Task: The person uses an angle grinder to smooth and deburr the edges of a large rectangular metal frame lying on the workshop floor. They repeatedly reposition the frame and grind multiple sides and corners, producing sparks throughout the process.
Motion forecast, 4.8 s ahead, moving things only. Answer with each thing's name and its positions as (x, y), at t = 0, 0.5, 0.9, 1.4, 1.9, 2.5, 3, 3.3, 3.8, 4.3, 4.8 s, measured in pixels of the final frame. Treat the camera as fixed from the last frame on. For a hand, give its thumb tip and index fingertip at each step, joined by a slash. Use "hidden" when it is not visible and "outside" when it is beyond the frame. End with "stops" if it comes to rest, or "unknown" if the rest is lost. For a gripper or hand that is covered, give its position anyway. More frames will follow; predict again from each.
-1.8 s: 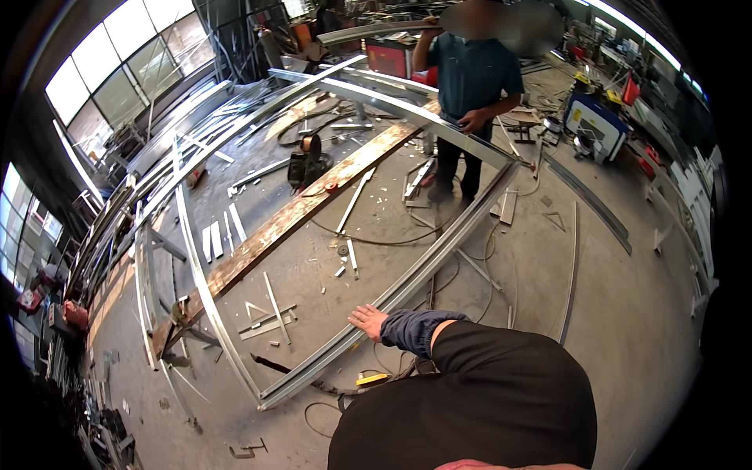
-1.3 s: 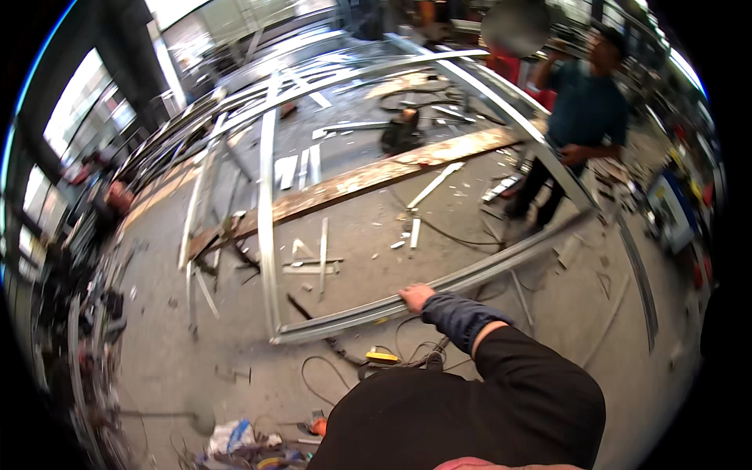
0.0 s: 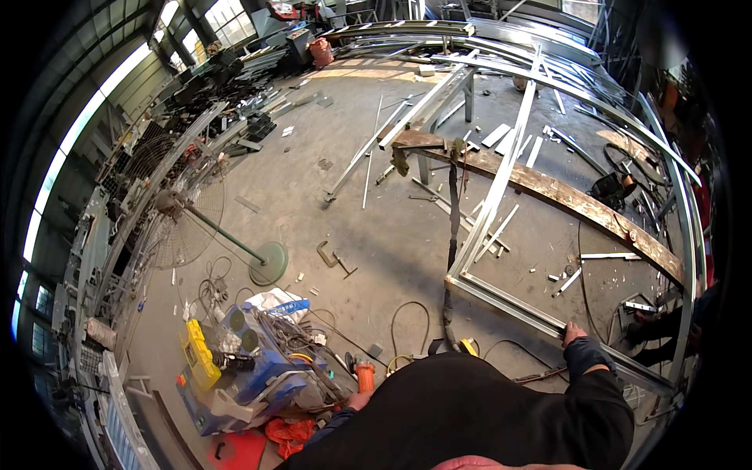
orange angle grinder: (365, 377) (337, 350) (328, 286) (323, 259) (329, 216) (311, 196) (348, 193) (358, 197) (370, 175) (417, 134) (428, 170)
left hand: (377, 391)/(370, 397) (359, 344)/(352, 347) (338, 295)/(331, 296) (328, 274)/(324, 275) (335, 221)/(329, 223) (333, 209)/(330, 210) (356, 206)/(353, 206) (351, 205)/(347, 204) (380, 189)/(378, 188) (396, 142)/(403, 142) (405, 170)/(435, 177)
right hand: (562, 345)/(569, 327) (558, 335)/(560, 326) (558, 336)/(563, 331) (562, 339)/(576, 328) (451, 274)/(472, 263) (348, 306)/(357, 304) (363, 310)/(364, 314) (400, 314)/(395, 317) (411, 339)/(402, 347) (419, 169)/(418, 176) (440, 184)/(445, 192)

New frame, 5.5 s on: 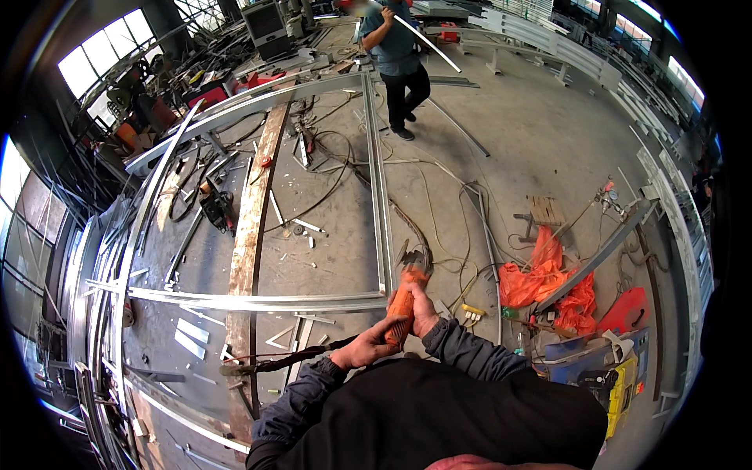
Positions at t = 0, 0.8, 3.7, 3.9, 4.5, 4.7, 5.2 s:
orange angle grinder: (403, 304) (317, 312) (238, 317) (257, 308) (299, 318) (329, 320) (355, 332)
left hand: (398, 351)/(406, 319) (303, 355)/(311, 321) (249, 349)/(244, 317) (243, 355)/(240, 321) (280, 361)/(288, 326) (303, 370)/(316, 332) (336, 386)/(342, 347)
right hand: (407, 283)/(395, 293) (323, 291)/(319, 297) unknown

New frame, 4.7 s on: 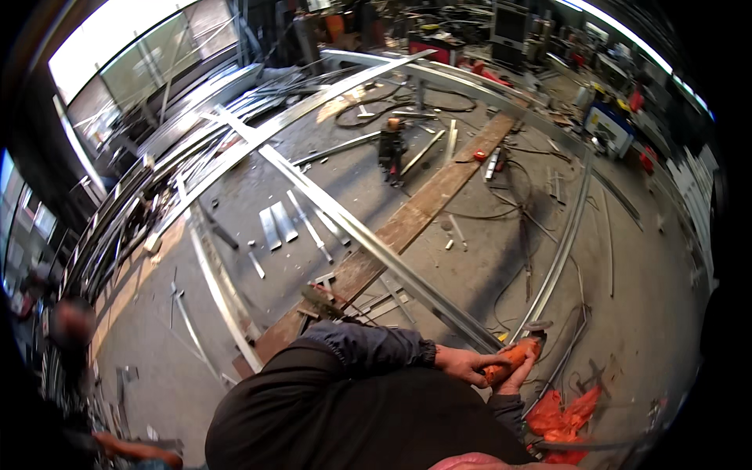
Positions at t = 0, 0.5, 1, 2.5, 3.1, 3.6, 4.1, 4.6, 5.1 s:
orange angle grinder: (512, 358) (511, 376) (507, 370) (508, 373) (511, 368) (514, 363) (513, 369) (513, 370) (518, 366)
left hand: (481, 386)/(507, 363) (484, 410)/(510, 384) (480, 407)/(507, 382) (512, 394)/(508, 394) (511, 387)/(507, 388) (517, 382)/(513, 384) (515, 387)/(510, 387) (514, 387)/(511, 388) (521, 384)/(517, 385)
right hand: (528, 348)/(512, 344) (530, 364)/(516, 357) (526, 358)/(510, 351) (504, 366)/(494, 370) (509, 360)/(496, 368) (512, 356)/(499, 365) (511, 360)/(499, 368) (509, 361)/(496, 369) (514, 357)/(501, 367)

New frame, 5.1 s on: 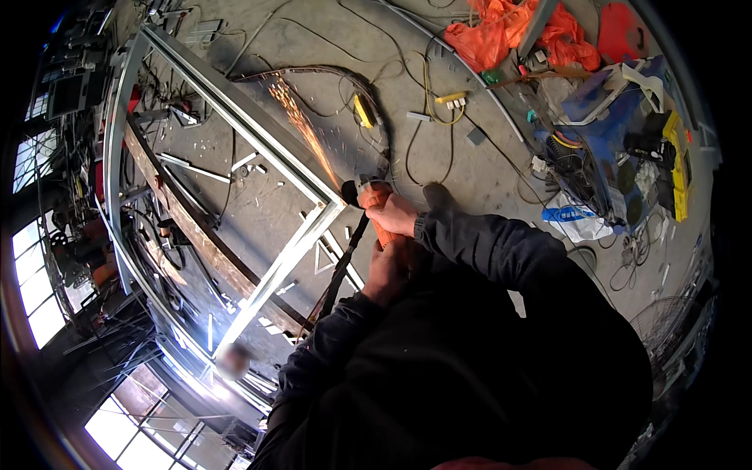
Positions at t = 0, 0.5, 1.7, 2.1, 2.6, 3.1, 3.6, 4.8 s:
left hand: (402, 236)/(403, 237) (401, 236)/(405, 237) (398, 233)/(401, 242) (400, 233)/(400, 245) (401, 237)/(406, 239) (393, 227)/(397, 233) (394, 229)/(397, 236) (393, 219)/(395, 230)

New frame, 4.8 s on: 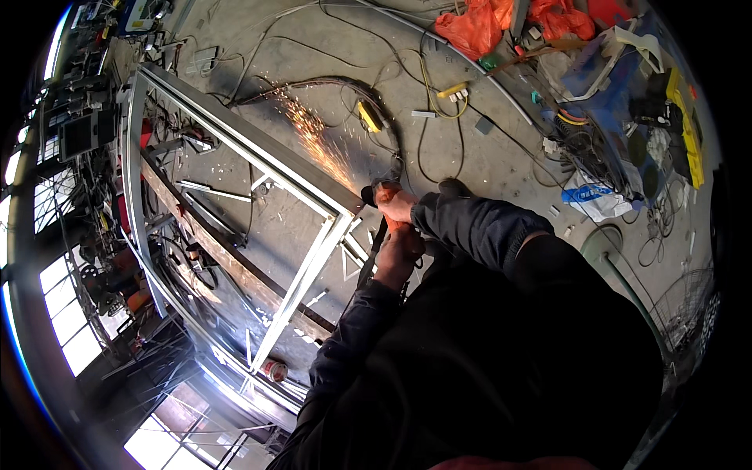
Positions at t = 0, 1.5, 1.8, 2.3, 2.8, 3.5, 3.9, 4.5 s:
orange angle grinder: (392, 209) (452, 250) (444, 258) (437, 235) (443, 144) (394, 81) (402, 88) (453, 105)
left hand: (405, 228)/(408, 237) (454, 302)/(432, 273) (452, 309)/(426, 281) (463, 275)/(425, 251) (477, 252)/(449, 249) (562, 236)/(562, 227) (566, 244)/(567, 236) (534, 286)/(533, 278)
right hand: (378, 211)/(389, 211) (449, 216)/(444, 219) (439, 225)/(435, 226) (423, 212)/(421, 214) (419, 128)/(424, 141) (366, 77)/(368, 79) (375, 88)/(372, 80) (429, 101)/(427, 99)

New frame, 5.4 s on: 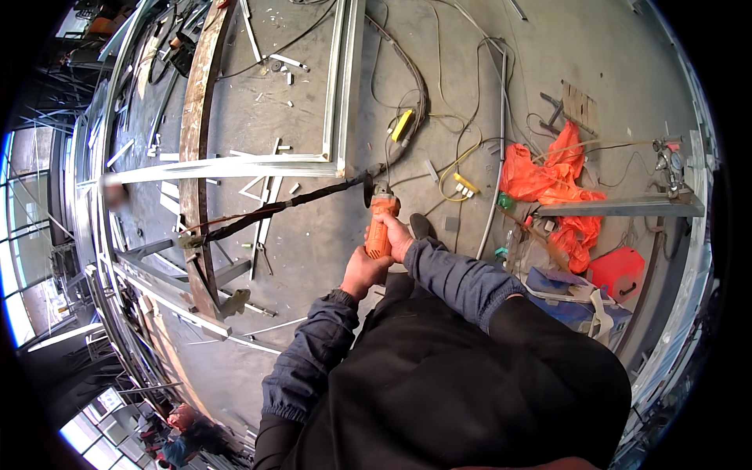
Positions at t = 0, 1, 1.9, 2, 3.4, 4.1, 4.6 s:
orange angle grinder: (380, 226) (372, 237) (318, 223) (315, 222) (295, 189) stops
left hand: (390, 258)/(381, 257) (375, 268)/(363, 267) (300, 254)/(299, 240) (297, 252)/(297, 238) (265, 209)/(274, 183) stops
right hand: (377, 214)/(372, 219) (366, 227)/(360, 232) (322, 209)/(320, 208) (320, 208)/(318, 207) (300, 178)/(301, 175) stops

